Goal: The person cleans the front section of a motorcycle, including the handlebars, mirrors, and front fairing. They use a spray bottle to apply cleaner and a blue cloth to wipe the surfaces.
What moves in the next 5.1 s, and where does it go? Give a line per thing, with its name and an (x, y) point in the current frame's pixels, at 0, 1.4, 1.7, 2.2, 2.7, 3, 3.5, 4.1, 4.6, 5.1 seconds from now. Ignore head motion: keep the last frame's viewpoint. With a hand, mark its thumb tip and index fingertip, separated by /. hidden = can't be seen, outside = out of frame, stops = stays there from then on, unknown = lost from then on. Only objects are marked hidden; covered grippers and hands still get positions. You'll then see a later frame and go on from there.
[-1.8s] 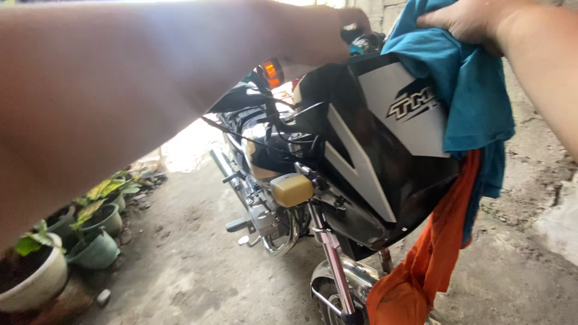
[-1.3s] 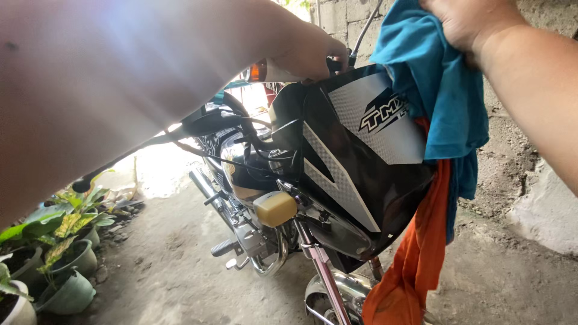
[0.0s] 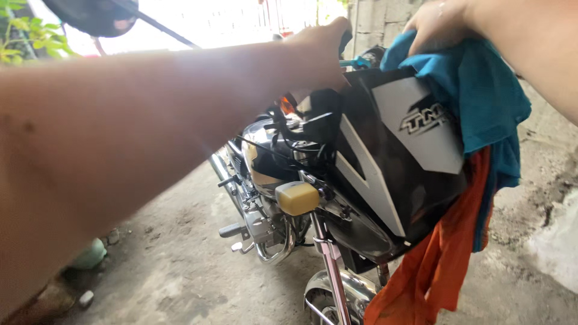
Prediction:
amber spray bottle with black nozzle: (305, 81) (299, 137) (303, 138) (307, 145) (300, 157) (291, 162) (289, 164) (291, 167) (292, 165) (292, 161)
bunch of blue and orange cloths: (474, 144) (499, 130) (500, 123) (514, 131) (486, 139) (519, 137) (517, 137) (481, 153) (521, 136) (469, 141)
left hand: (341, 90)/(341, 37) (345, 118)/(319, 64) (345, 116)/(320, 65) (337, 130)/(320, 78) (321, 144)/(311, 85) (312, 142)/(306, 87) (311, 147)/(305, 88) (315, 147)/(309, 86) (322, 148)/(315, 89) (324, 141)/(316, 85)
right hand: (409, 66)/(402, 49) (420, 75)/(416, 61) (413, 77)/(417, 67) (432, 68)/(441, 63) (398, 86)/(418, 77) (434, 72)/(440, 66) (436, 77)/(447, 78) (413, 85)/(419, 80) (442, 71)/(451, 69) (387, 76)/(399, 72)

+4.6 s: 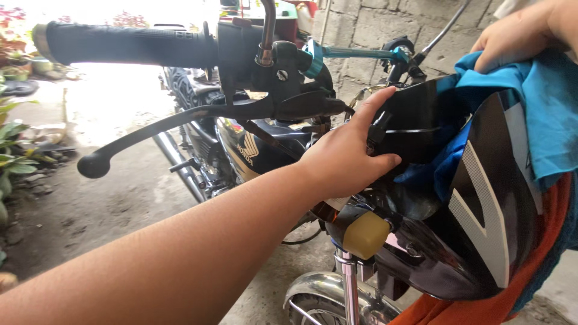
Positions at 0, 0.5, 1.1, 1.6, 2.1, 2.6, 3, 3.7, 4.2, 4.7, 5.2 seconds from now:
amber spray bottle with black nozzle: (345, 181) (347, 177) (348, 178) (347, 181) (348, 175) (373, 120) (379, 64) (384, 42) (365, 82) (366, 130) (372, 139)
bunch of blue and orange cloths: (546, 158) (547, 170) (541, 163) (555, 152) (545, 172) (565, 162) (558, 158) (572, 169) (552, 162) (557, 152) (565, 160)
left hand: (396, 165)/(390, 85) (400, 157)/(391, 79) (400, 158)/(392, 81) (396, 160)/(385, 85) (401, 138)/(393, 83) (427, 83)/(445, 12) (444, 66)/(477, 36) (416, 89)/(442, 68) (430, 97)/(438, 30) (445, 108)/(410, 43) (439, 110)/(405, 43)
right hand: (477, 78)/(483, 77) (456, 79)/(467, 76) (460, 76)/(471, 73) (479, 74)/(478, 73) (485, 76)/(475, 72) (497, 69)/(483, 49) (503, 68)/(493, 49) (527, 62)/(524, 47) (490, 64)/(487, 63) (476, 74)/(470, 77) (474, 77)/(479, 81)

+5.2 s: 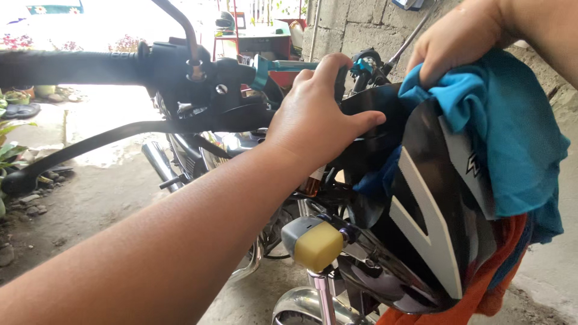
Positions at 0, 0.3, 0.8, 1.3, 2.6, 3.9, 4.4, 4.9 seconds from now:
amber spray bottle with black nozzle: (321, 153) (325, 154) (326, 161) (325, 162) (325, 161) (324, 159) (322, 161) (325, 167)
left hand: (380, 123)/(345, 59) (383, 121)/(347, 59) (384, 121)/(347, 65) (384, 122)/(347, 69) (383, 122)/(345, 69) (384, 122)/(343, 67) (380, 122)/(343, 68) (379, 124)/(341, 71)
right hand: (427, 88)/(434, 91) (437, 89)/(444, 97) (435, 89)/(436, 93) (439, 80)/(433, 76) (442, 65)/(431, 63) (430, 88)/(432, 89) (436, 85)/(439, 91) (415, 80)/(417, 81)

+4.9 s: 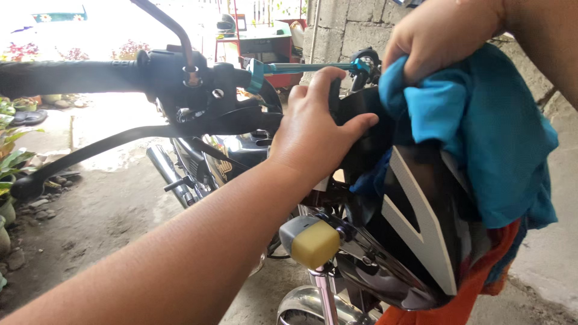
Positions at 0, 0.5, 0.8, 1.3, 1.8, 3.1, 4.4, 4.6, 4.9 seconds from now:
amber spray bottle with black nozzle: (321, 167) (323, 172) (322, 184) (295, 221) (286, 218) (257, 240) (295, 163) (261, 175) (230, 201)
bunch of blue and orange cloths: (501, 167) (512, 175) (500, 181) (488, 171) (483, 192) (379, 291) (321, 300) (316, 265) (300, 271)
left hand: (372, 124)/(336, 74) (380, 134)/(343, 73) (381, 131)/(333, 78) (344, 170)/(311, 116) (336, 176)/(309, 121) (285, 180)/(273, 131) (341, 116)/(350, 49) (303, 118)/(304, 47) (274, 143)/(273, 72)
right hand: (409, 81)/(411, 82) (432, 82)/(422, 80) (400, 76)/(391, 67) (397, 73)/(389, 59) (381, 81)/(379, 61) (328, 182)/(334, 176) (327, 211)/(335, 184) (328, 139)/(373, 106) (300, 170)/(382, 131)

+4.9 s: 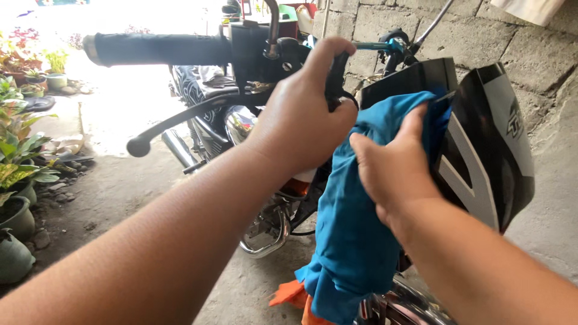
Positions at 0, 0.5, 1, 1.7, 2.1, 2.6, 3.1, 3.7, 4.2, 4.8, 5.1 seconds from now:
amber spray bottle with black nozzle: (307, 155) (306, 168) (291, 173) (300, 164) (299, 161) (295, 164) stops
bunch of blue and orange cloths: (352, 221) (352, 211) (354, 212) (352, 209) (352, 195) (345, 192) (346, 190) (347, 191) (353, 204) (358, 174) (356, 208)
left hand: (347, 104)/(351, 44) (342, 124)/(339, 69) (325, 129)/(322, 77) (338, 118)/(340, 61) (330, 118)/(336, 64) (327, 121)/(334, 68) (325, 123)/(329, 71) stops
right hand: (355, 133)/(424, 100) (370, 113)/(408, 90) (377, 119)/(404, 105) (373, 115)/(418, 84) (394, 71)/(385, 78) (392, 74)/(407, 61) (368, 87)/(425, 53) (387, 76)/(417, 75) (370, 111)/(426, 89) (409, 33)/(396, 41) (375, 110)/(396, 92)

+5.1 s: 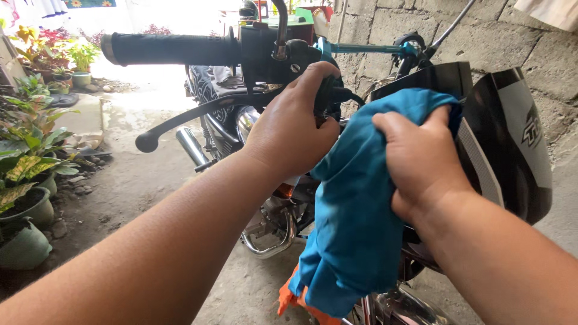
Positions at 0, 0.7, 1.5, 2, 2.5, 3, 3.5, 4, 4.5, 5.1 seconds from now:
amber spray bottle with black nozzle: (294, 165) (297, 161) (292, 162) (294, 163) (295, 165) (298, 171) (293, 170) (294, 170) (269, 186) (258, 176)
bunch of blue and orange cloths: (357, 212) (375, 222) (365, 221) (360, 226) (361, 228) (374, 202) (361, 204) (364, 205) (358, 204) (371, 201)
left hand: (328, 123)/(333, 73) (328, 124)/(334, 69) (327, 126)/(335, 73) (326, 128)/(332, 71) (327, 129)/(334, 72) (327, 126)/(334, 73) (323, 128)/(335, 73) (326, 133)/(336, 78) (302, 145)/(298, 86) (288, 134)/(282, 81)
right hand: (380, 114)/(404, 96) (344, 143)/(380, 91) (354, 135)/(383, 95) (343, 149)/(356, 131) (341, 134)/(348, 130) (398, 88)/(426, 77) (374, 102)/(453, 77) (382, 100)/(433, 79) (334, 107)/(359, 36) (328, 127)/(302, 60)

